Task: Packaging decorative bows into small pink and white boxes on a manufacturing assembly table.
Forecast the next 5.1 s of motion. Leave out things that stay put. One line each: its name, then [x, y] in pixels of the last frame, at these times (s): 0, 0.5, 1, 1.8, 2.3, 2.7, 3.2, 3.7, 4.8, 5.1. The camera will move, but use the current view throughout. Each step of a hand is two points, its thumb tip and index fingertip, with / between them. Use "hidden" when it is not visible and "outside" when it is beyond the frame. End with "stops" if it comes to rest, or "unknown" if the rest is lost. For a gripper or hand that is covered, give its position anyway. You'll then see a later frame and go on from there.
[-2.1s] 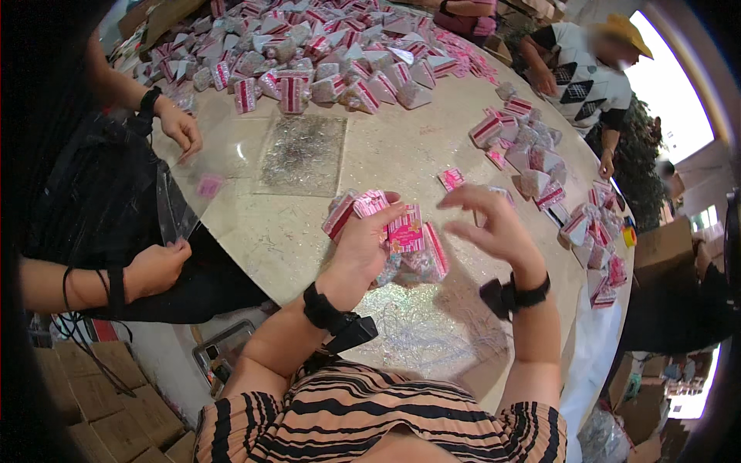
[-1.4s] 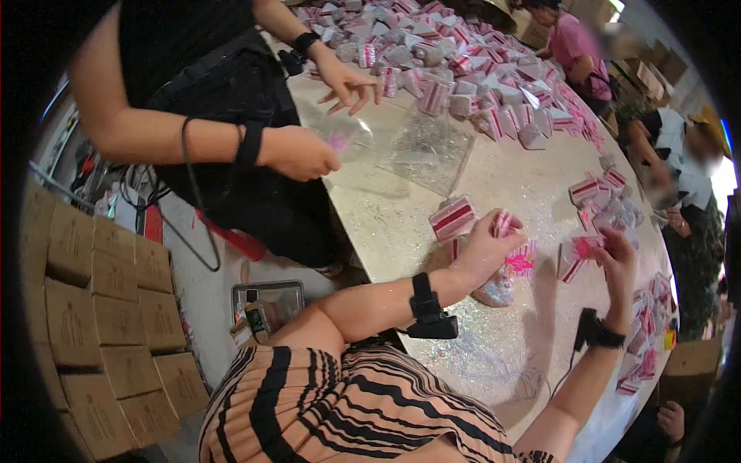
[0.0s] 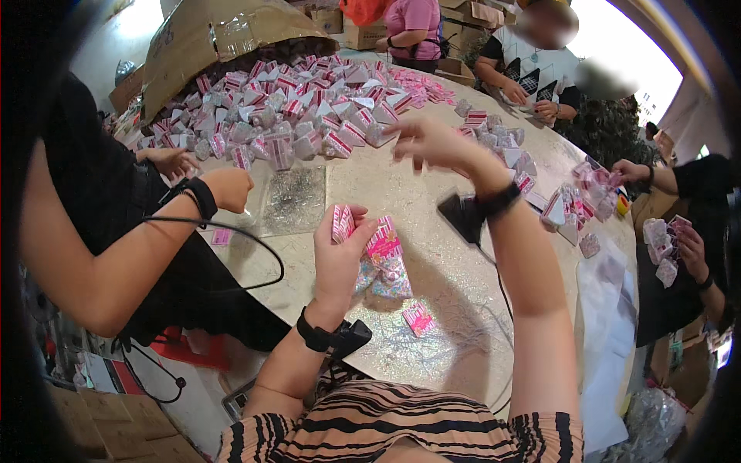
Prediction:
bunch of glittery cake-slice ornaments with pink tags: [379, 257] [392, 251] [393, 241] [414, 254] [407, 246] [410, 249] [414, 253] [424, 252] [418, 238] [419, 241]
glittery cake-slice ornament: [471, 208] [471, 208] [469, 210] [464, 213] [438, 254] [430, 263] [444, 258] [455, 245] [432, 242] [433, 248]
glittery cake-slice ornament: [504, 182] [504, 182] [504, 182] [504, 182] [504, 182] [504, 182] [504, 182] [504, 182] [480, 169] [467, 263]
left hand: [370, 222]/[363, 212] [399, 206]/[395, 192] [394, 201]/[401, 195] [407, 201]/[407, 193] [417, 197]/[425, 202] [429, 209]/[434, 202] [431, 210]/[430, 197] [438, 247]/[446, 211] [438, 216]/[430, 207] [448, 228]/[436, 213]
right hand: [396, 153]/[384, 139] [412, 213]/[408, 211] [308, 102]/[270, 54] [459, 219]/[470, 192] [454, 277]/[428, 232] [446, 283]/[429, 245] [446, 253]/[438, 228] [467, 238]/[439, 212] [499, 161]/[498, 156] [474, 215]/[472, 206]

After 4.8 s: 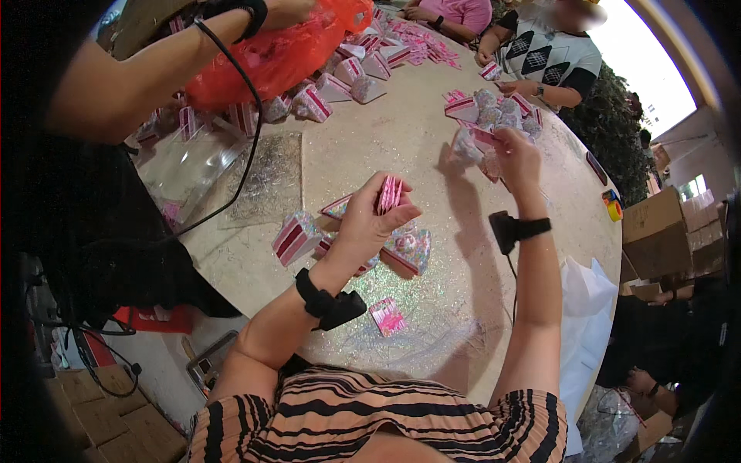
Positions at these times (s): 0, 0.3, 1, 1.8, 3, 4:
bunch of glittery cake-slice ornaments with pink tags: [388, 231] [389, 236] [403, 249] [399, 250] [414, 277] [407, 306]
glittery cake-slice ornament: [472, 145] [446, 270] hidden hidden hidden hidden
glittery cake-slice ornament: hidden hidden [493, 162] [470, 173] [440, 301] hidden
left hand: [416, 209]/[406, 190] [428, 225]/[413, 200] [417, 218]/[408, 204] [407, 212]/[407, 197] [431, 269]/[427, 215] [431, 275]/[438, 239]
right hand: [496, 140]/[496, 133] [463, 211]/[463, 201] [487, 171]/[504, 151] [482, 195]/[483, 187] [452, 247]/[449, 246] [442, 261]/[441, 249]

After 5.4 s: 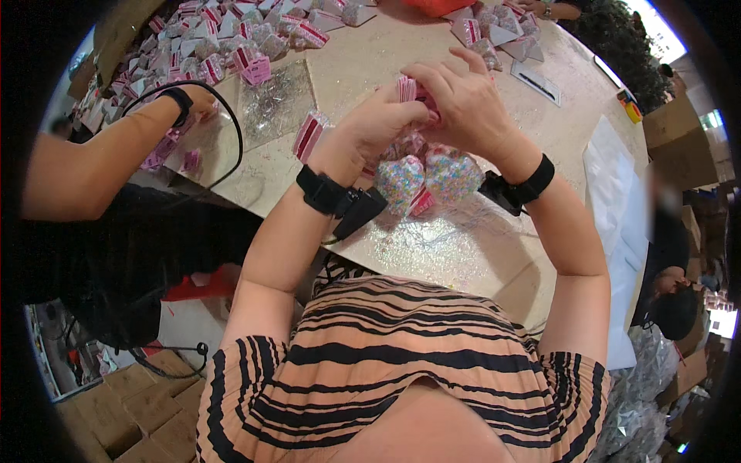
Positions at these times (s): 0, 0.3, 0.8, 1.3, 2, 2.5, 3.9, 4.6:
bunch of glittery cake-slice ornaments with pink tags: [419, 162] [421, 151] [413, 134] [415, 141] [423, 152] [436, 162] [440, 175] [433, 181]
left hand: [432, 111]/[445, 100] [423, 96]/[441, 89] [409, 62]/[426, 65] [407, 76]/[425, 79] [422, 84]/[438, 88] [450, 103]/[465, 110] [456, 117]/[460, 124] [453, 126]/[459, 124]
right hand: [426, 114]/[411, 71] [433, 92]/[417, 55] [541, 125]/[539, 115] [528, 228]/[529, 226] [524, 217]/[527, 218] [539, 212]/[537, 215] [470, 138]/[468, 140] [468, 125]/[472, 127]

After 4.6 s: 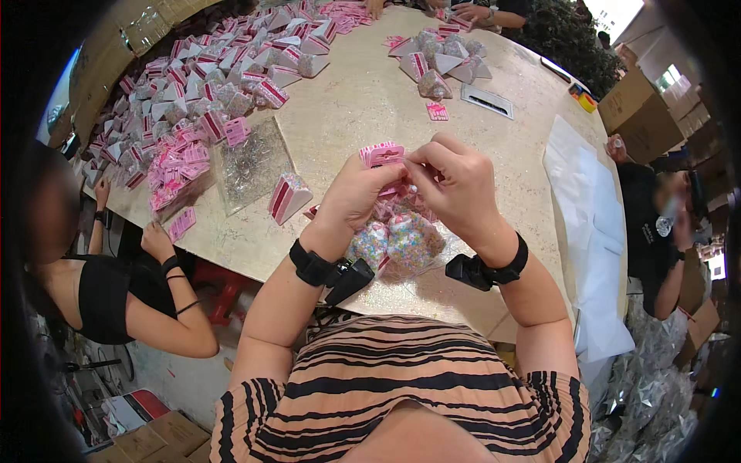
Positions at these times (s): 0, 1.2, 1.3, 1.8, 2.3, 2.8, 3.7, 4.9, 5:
bunch of glittery cake-slice ornaments with pink tags: [394, 222] [399, 218] [401, 214] [389, 177] [381, 176] [378, 181] [389, 171] [386, 179] [388, 179]
left hand: [404, 166]/[410, 162] [412, 173]/[429, 165] [413, 173]/[423, 167] [385, 119]/[394, 113] [372, 116]/[373, 121] [354, 158]/[352, 157] [361, 129]/[362, 136] [389, 122]/[392, 130] [391, 125]/[394, 132]
right hand: [416, 165]/[420, 165] [409, 152]/[411, 154] [410, 146]/[410, 148] [391, 103]/[395, 102] [446, 124]/[447, 121] [408, 125]/[410, 123] [410, 120]/[412, 118] [400, 125]/[405, 123] [401, 125]/[405, 127]

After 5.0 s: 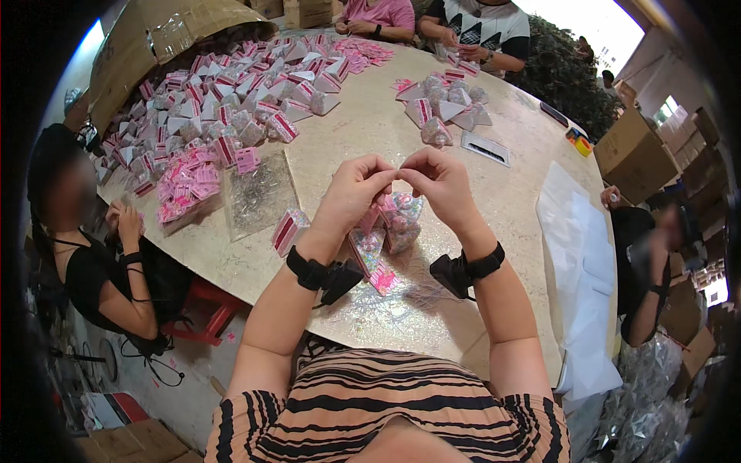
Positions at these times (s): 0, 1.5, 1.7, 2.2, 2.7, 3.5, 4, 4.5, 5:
bunch of glittery cake-slice ornaments with pink tags: [387, 222] [382, 221] [382, 222] [378, 227] [381, 230] [379, 229] [377, 226] [365, 222] [521, 161]
left hand: [393, 171]/[395, 179] [377, 179]/[384, 175] [383, 180]/[390, 180] [387, 191]/[394, 196] [393, 196]/[394, 206] [389, 188]/[394, 200] [384, 179]/[391, 181] [307, 146]/[311, 138] [206, 225]/[208, 218]
right hand: [403, 173]/[406, 174] [393, 176]/[393, 170] [392, 178]/[391, 176] [395, 189]/[396, 185] [398, 185]/[397, 182] [397, 182]/[394, 183] [396, 170]/[400, 170] [479, 27]/[471, 36] [606, 59]/[600, 61]

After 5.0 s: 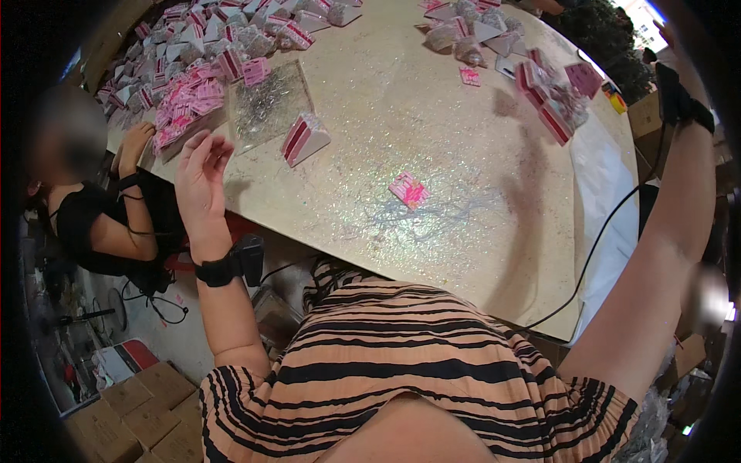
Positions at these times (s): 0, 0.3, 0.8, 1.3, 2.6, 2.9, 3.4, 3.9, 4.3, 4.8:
bunch of glittery cake-slice ornaments with pink tags: [553, 95] [564, 119] [564, 125] stops
glittery cake-slice ornament: [304, 139] [304, 139] [290, 151] [383, 130] [359, 162] [330, 185] [350, 197] [286, 232] [284, 245] [290, 277]
left hand: [202, 145]/[204, 138] [204, 183]/[204, 178] [257, 209]/[259, 201] [168, 333]/[168, 327] [185, 436]/[182, 434] [154, 350]/[152, 341] [250, 297]/[256, 300] [250, 230]/[292, 226] [249, 198]/[287, 196] [296, 164]/[319, 167]

